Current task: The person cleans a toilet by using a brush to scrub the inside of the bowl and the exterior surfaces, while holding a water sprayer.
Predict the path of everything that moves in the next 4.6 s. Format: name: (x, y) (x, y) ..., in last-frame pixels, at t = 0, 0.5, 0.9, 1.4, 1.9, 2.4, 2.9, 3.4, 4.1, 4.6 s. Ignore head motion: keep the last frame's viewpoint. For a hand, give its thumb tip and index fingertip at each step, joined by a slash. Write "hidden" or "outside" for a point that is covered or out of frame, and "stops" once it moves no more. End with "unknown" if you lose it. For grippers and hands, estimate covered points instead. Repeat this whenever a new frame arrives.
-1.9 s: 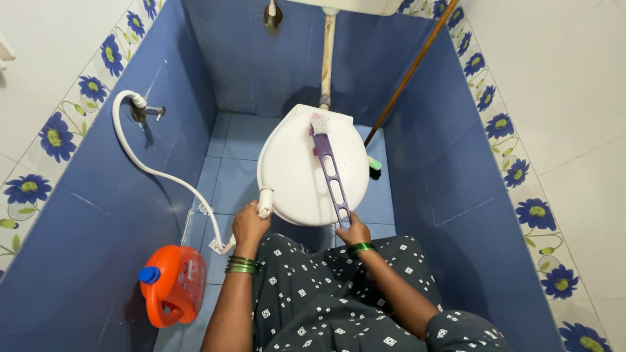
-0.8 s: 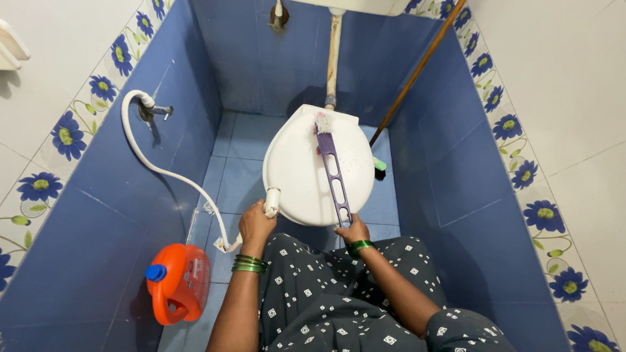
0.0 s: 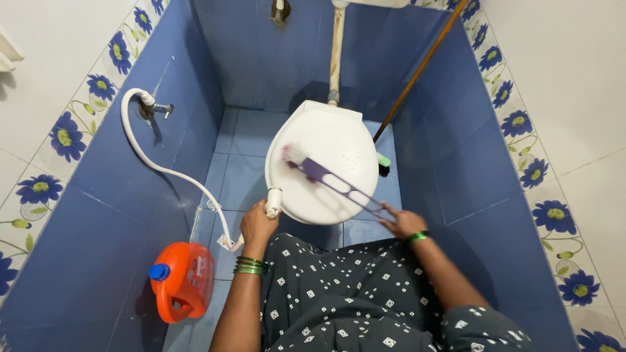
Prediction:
purple toilet brush: (335, 182) (348, 163) (367, 159) (306, 181) (307, 179) (306, 179) (307, 179) (316, 169) (353, 203) (366, 209)
right hand: (379, 222)/(383, 203) (374, 213)/(383, 196) (389, 210)/(400, 194) (343, 225)/(348, 206) (341, 224)/(348, 205) (341, 225)/(348, 206) (342, 225)/(348, 206) (349, 215)/(356, 198) (408, 244)/(409, 222) (413, 255)/(417, 232)

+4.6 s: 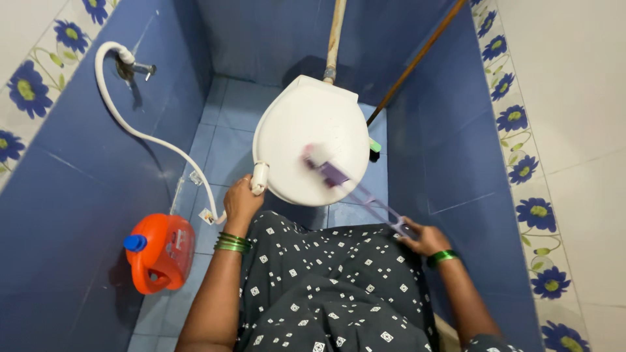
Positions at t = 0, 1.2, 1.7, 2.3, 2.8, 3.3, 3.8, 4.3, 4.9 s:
purple toilet brush: (355, 191) (347, 129) (309, 104) (307, 79) (315, 76) (346, 87) (318, 153) (357, 135) (395, 166)
right hand: (398, 238)/(404, 216) (352, 180)/(365, 167) (332, 148)/(340, 133) (321, 115)/(330, 112) (321, 111)/(330, 110) (343, 125)/(351, 124) (367, 194)/(367, 174) (377, 190)/(386, 171) (417, 215)/(430, 196)

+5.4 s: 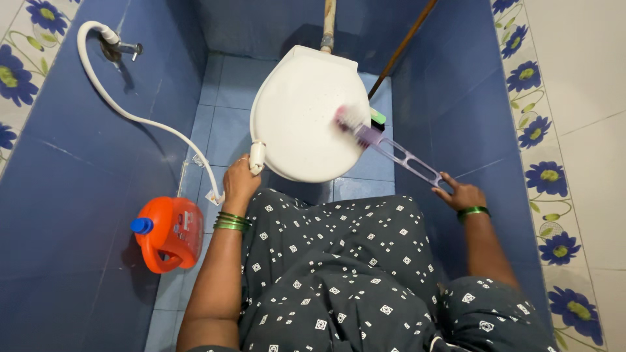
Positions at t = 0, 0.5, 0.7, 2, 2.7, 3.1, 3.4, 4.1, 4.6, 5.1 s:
purple toilet brush: (390, 149) (325, 155) (322, 118) (291, 143) (285, 137) (351, 103) (288, 127) (349, 115) (315, 159) (353, 117)
right hand: (429, 190)/(439, 171) (378, 183)/(381, 163) (354, 168)/(365, 152) (323, 196)/(333, 174) (318, 188)/(326, 168) (340, 158)/(354, 147) (309, 184)/(322, 164) (339, 175)/(359, 161) (370, 198)/(368, 176) (383, 177)/(388, 152)

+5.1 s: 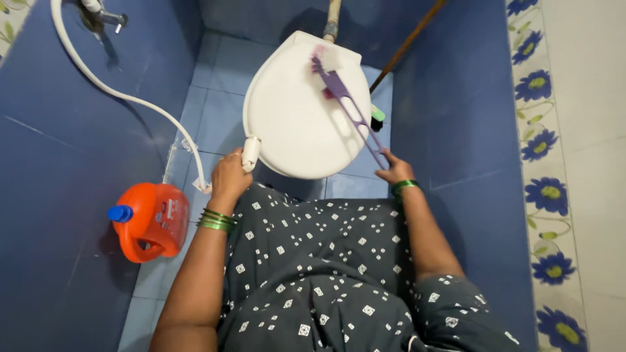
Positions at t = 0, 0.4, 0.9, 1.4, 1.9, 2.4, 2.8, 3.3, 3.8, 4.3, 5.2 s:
purple toilet brush: (350, 109) (332, 165) (372, 133) (395, 133) (326, 136) (371, 113) (332, 153) (319, 124) (363, 116) (333, 143) (357, 108)
left hand: (245, 168)/(243, 154) (246, 170)/(244, 155) (246, 171)/(246, 155) (247, 169)/(247, 154) (247, 167)/(245, 153) (247, 164)/(244, 150) (246, 163)/(244, 148) (247, 161)/(245, 146) (249, 159)/(248, 143) (252, 153)/(242, 136) (248, 159)/(242, 147)
right hand: (377, 174)/(383, 148) (401, 186)/(390, 167) (405, 198)/(407, 170) (426, 194)/(427, 169) (391, 176)/(379, 155) (407, 180)/(406, 156) (402, 195)/(388, 175) (350, 171)/(363, 159) (367, 171)/(381, 163) (361, 194)/(374, 181) (362, 169)/(381, 155)

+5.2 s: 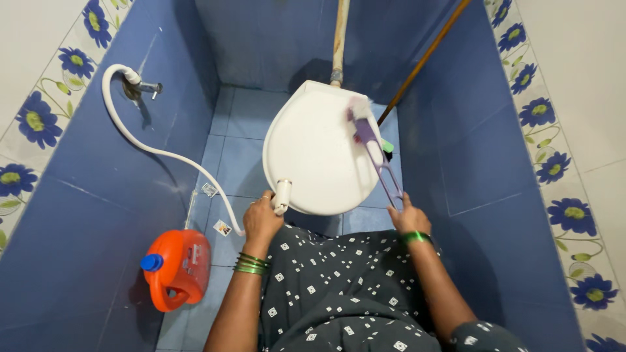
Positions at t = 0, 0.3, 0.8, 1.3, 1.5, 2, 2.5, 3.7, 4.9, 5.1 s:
purple toilet brush: (375, 153) (321, 142) (361, 129) (322, 152) (385, 152) (340, 183) (371, 226) (329, 200) (383, 167) (337, 192)
right hand: (386, 209)/(402, 194) (344, 194)/(355, 176) (361, 182)/(378, 171) (348, 207)/(359, 187) (371, 206)/(390, 193) (369, 242)/(378, 222) (420, 287)/(428, 260) (380, 252)/(382, 227) (383, 227)/(398, 214) (362, 253)/(376, 231)

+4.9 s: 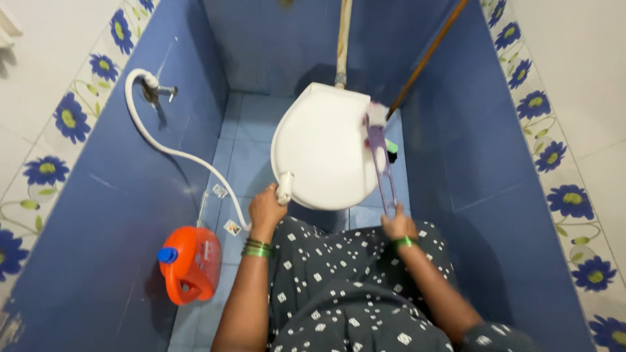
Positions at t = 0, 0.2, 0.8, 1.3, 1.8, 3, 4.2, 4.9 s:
purple toilet brush: (381, 159) (338, 183) (369, 151) (332, 144) (308, 148) (367, 188) (396, 180) (428, 201)
white water sprayer with hose: (285, 189) (286, 187) (290, 190) (290, 190) (290, 191) (292, 191) (295, 197) (292, 196)
left hand: (284, 198)/(277, 189) (285, 197)/(279, 187) (287, 199)/(282, 190) (287, 199)/(282, 190) (287, 200)/(281, 191) (289, 202)/(283, 192) (290, 208)/(286, 196) (293, 206)/(285, 197)
right hand: (381, 217)/(396, 205) (361, 241)/(375, 220) (366, 207)/(385, 194) (354, 196)/(363, 179) (334, 199)/(344, 181) (423, 226)/(423, 206) (434, 225)/(440, 202) (482, 247)/(485, 227)

